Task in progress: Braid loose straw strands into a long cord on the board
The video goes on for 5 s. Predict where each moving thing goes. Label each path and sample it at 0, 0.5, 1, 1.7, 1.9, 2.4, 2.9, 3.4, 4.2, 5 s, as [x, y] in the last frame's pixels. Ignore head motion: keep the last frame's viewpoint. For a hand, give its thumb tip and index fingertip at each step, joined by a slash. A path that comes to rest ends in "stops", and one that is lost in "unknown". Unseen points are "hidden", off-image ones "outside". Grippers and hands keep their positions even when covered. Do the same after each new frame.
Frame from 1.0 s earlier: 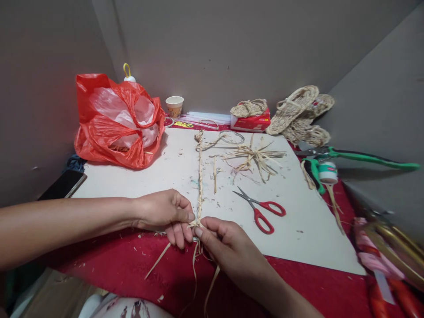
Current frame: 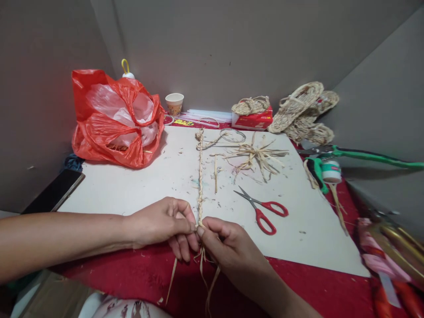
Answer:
braided straw cord: [200, 195] [200, 195] [200, 195] [200, 197] [199, 197] [199, 197] [198, 201] [201, 204] [189, 202] [190, 197]
left hand: [203, 228]/[195, 228] [205, 225]/[194, 231] [204, 225]/[195, 230] [198, 235]/[194, 227] [195, 232]/[193, 226] [204, 230]/[197, 229] [198, 233]/[196, 236] [204, 238]/[198, 239] [193, 231]/[185, 230] [196, 229]/[186, 229]
right hand: [198, 227]/[203, 250] [197, 226]/[196, 246] [196, 226]/[195, 248] [196, 231]/[196, 249] [194, 231]/[195, 248] [196, 229]/[195, 247] [203, 235]/[209, 256] [199, 251]/[196, 255] [196, 233]/[191, 230] [187, 229]/[192, 245]

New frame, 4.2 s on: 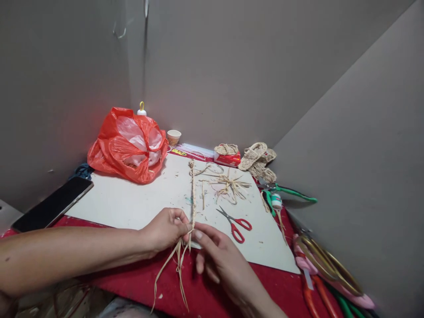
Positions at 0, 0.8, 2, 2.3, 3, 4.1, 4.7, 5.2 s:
left hand: [197, 228]/[189, 228] [199, 225]/[190, 228] [187, 234]/[190, 241] [186, 242]/[190, 245] [183, 229]/[184, 220] [194, 236]/[191, 247] [198, 242]/[195, 247] [197, 240]/[195, 244]
right hand: [200, 228]/[192, 231] [191, 227]/[193, 241] [190, 228]/[195, 245] [188, 232]/[195, 247] [186, 233]/[191, 243] [194, 239]/[193, 249] [195, 243]/[196, 252] [200, 238]/[205, 250]

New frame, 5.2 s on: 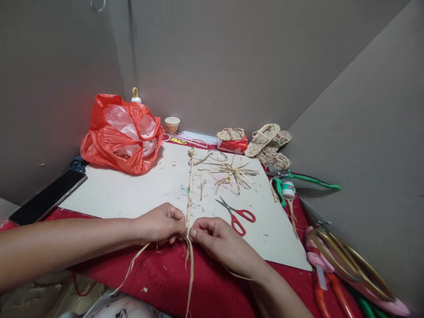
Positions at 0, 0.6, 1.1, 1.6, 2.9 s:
left hand: [185, 233]/[182, 238] [190, 234]/[187, 241] [196, 232]/[187, 242] [195, 231]/[185, 237] [195, 227]/[185, 237]
right hand: [189, 231]/[195, 243] [189, 237]/[188, 253] [188, 243]/[183, 246] [198, 234]/[197, 224] [219, 157]/[216, 157]

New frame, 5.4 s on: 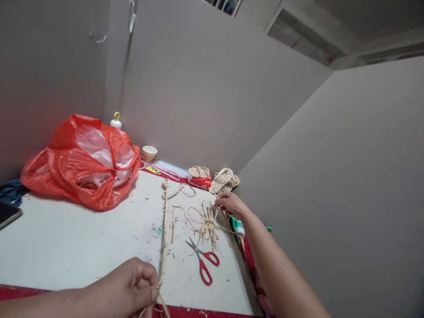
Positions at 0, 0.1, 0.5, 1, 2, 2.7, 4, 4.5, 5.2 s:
braided straw cord: [164, 246] [162, 249] [156, 252] [159, 252] [160, 245] [161, 253] [160, 248] [161, 250] [158, 251]
small red-handled scissors: [202, 259] [202, 259] [202, 259] [202, 259] [202, 259] [202, 259] outside outside [199, 305]
tied bundle of straw: [210, 222] [215, 228] [213, 245] [205, 243] stops
long flat straw strand: hidden hidden [218, 216] [227, 212] [220, 317] outside outside outside outside
left hand: [166, 294]/[152, 306] [165, 295]/[151, 305] [162, 303]/[151, 305] [163, 301]/[151, 307] [165, 292]/[154, 296] [164, 298]/[148, 301] [165, 295]/[151, 304] [166, 294]/[150, 303] [165, 297]/[151, 301]
right hand: [216, 196]/[215, 198] [217, 198]/[217, 200] [222, 198]/[225, 200] [247, 191]/[251, 192] [221, 234]/[220, 234] [200, 268]/[196, 289] outside outside unknown

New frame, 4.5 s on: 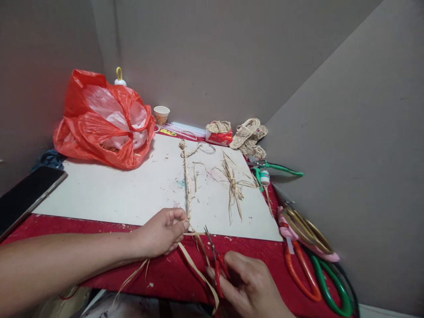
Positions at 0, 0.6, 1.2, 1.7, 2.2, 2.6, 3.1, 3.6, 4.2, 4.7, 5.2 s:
braided straw cord: [187, 192] [185, 194] [181, 189] [185, 189] [187, 189] [186, 188] [187, 187] [188, 186] [190, 184] [192, 183] [192, 190]
small red-handled scissors: [217, 262] [226, 231] [232, 206] stops
long flat straw strand: [195, 269] [187, 260] [190, 275] [207, 282] [173, 280] [153, 280] [150, 280] [161, 277] [165, 271] [164, 271] [157, 287]
left hand: [197, 221]/[184, 228] [196, 223]/[184, 227] [194, 222]/[185, 229] [195, 222]/[187, 228] [196, 221]/[190, 232] [195, 220]/[187, 228] [195, 220]/[187, 228] [191, 213]/[184, 219] [189, 210]/[186, 217] [191, 218]/[193, 224] [186, 229]/[189, 240]

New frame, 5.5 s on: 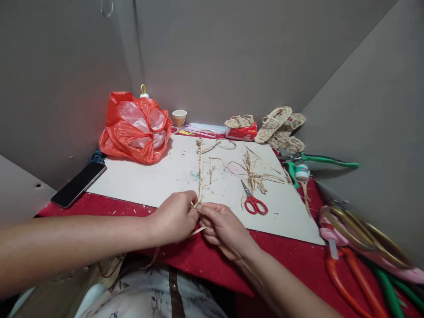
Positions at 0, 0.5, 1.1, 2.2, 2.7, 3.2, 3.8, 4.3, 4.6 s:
long flat straw strand: [156, 254] [159, 267] [183, 260] [198, 247] [197, 246] [199, 252] [203, 262] [153, 252] [128, 247]
left hand: [195, 211]/[199, 215] [196, 216]/[199, 216] [202, 205]/[200, 215] [202, 209]/[199, 215] [204, 209]/[193, 214] [208, 209]/[200, 218] [204, 204]/[191, 211] [193, 210]/[189, 219] [188, 217]/[188, 225]
right hand: [196, 207]/[208, 218] [193, 208]/[204, 223] [197, 205]/[197, 217] [199, 211]/[199, 223] [204, 210]/[208, 225] [199, 218]/[196, 232] [197, 202]/[196, 212] [192, 206]/[196, 219] [189, 209]/[198, 223]

